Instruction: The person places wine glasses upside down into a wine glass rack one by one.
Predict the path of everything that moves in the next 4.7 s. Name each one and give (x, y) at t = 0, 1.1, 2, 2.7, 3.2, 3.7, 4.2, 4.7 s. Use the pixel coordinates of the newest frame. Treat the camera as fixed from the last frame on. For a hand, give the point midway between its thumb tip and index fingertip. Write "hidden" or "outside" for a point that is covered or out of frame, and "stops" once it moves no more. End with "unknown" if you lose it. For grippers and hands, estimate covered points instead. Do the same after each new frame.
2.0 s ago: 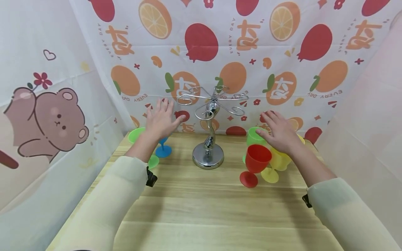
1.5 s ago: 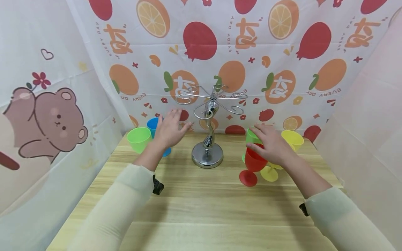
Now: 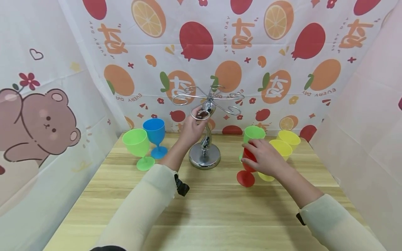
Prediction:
red plastic wine glass: (250, 163) (246, 167) (241, 165) (242, 162) (238, 162) (235, 158) (235, 153) (232, 152)
left hand: (195, 112) (195, 115) (191, 123) (190, 133) (197, 139) (207, 146) (215, 153) (222, 155)
right hand: (232, 154) (232, 154) (235, 146) (242, 143) (239, 147) (237, 149) (231, 150) (228, 152)

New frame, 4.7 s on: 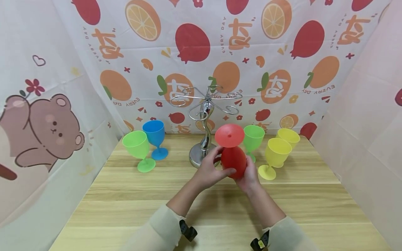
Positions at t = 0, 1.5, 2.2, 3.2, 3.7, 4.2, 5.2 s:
red plastic wine glass: (232, 155) (231, 155) (238, 148) (239, 131) (233, 129) (228, 129) (224, 132)
left hand: (222, 158) (221, 157) (222, 147) (223, 132) (217, 131) (212, 131) (208, 136)
right hand: (228, 154) (222, 151) (233, 142) (235, 123) (229, 121) (223, 122) (217, 125)

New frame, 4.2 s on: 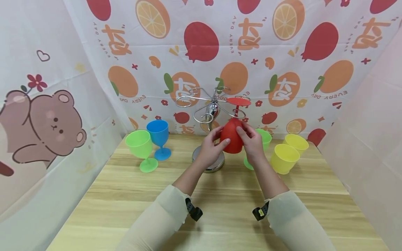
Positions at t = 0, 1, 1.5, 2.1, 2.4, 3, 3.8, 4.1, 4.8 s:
red plastic wine glass: (234, 130) (229, 134) (230, 139) (234, 140) (235, 139) (235, 139) (236, 138) (236, 138) (236, 135)
left hand: (217, 132) (213, 137) (214, 141) (217, 142) (218, 142) (218, 141) (218, 142) (215, 142) (199, 131)
right hand: (228, 123) (223, 127) (224, 131) (228, 133) (229, 132) (230, 133) (228, 134) (228, 134) (228, 130)

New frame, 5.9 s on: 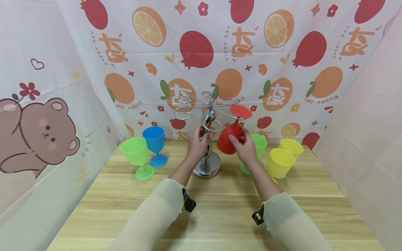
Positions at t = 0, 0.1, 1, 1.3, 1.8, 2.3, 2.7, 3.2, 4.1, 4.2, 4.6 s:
left hand: (197, 128) (197, 128) (197, 135) stops
right hand: (224, 129) (225, 129) (224, 129) (225, 129) (229, 125) (232, 114) (232, 114) (232, 110) (237, 112) (237, 116) (243, 136)

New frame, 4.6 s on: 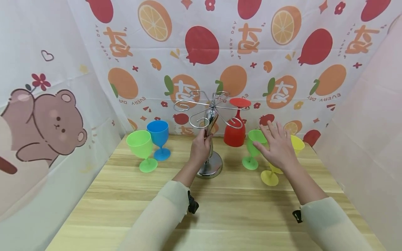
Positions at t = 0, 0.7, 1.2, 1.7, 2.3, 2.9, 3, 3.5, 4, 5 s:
yellow plastic wine glass: (276, 167) (276, 167) (276, 167) (276, 167) (276, 167) (276, 167) (276, 167) (276, 167) (283, 170) (297, 180)

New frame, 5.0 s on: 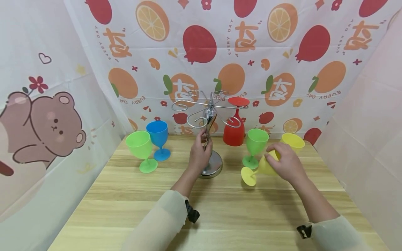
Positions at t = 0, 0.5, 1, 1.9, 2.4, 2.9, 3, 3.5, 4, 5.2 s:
yellow plastic wine glass: (267, 165) (261, 160) (252, 162) (241, 160) (237, 159) (236, 158) (236, 158) (235, 159) (235, 160) (243, 148)
left hand: (198, 136) (195, 146) (203, 151) (223, 156) (225, 157) (225, 157) (225, 157) (225, 159) (225, 159) (227, 148)
right hand: (257, 154) (261, 147) (257, 150) (245, 151) (240, 152) (237, 153) (236, 154) (237, 153) (231, 155) (241, 141)

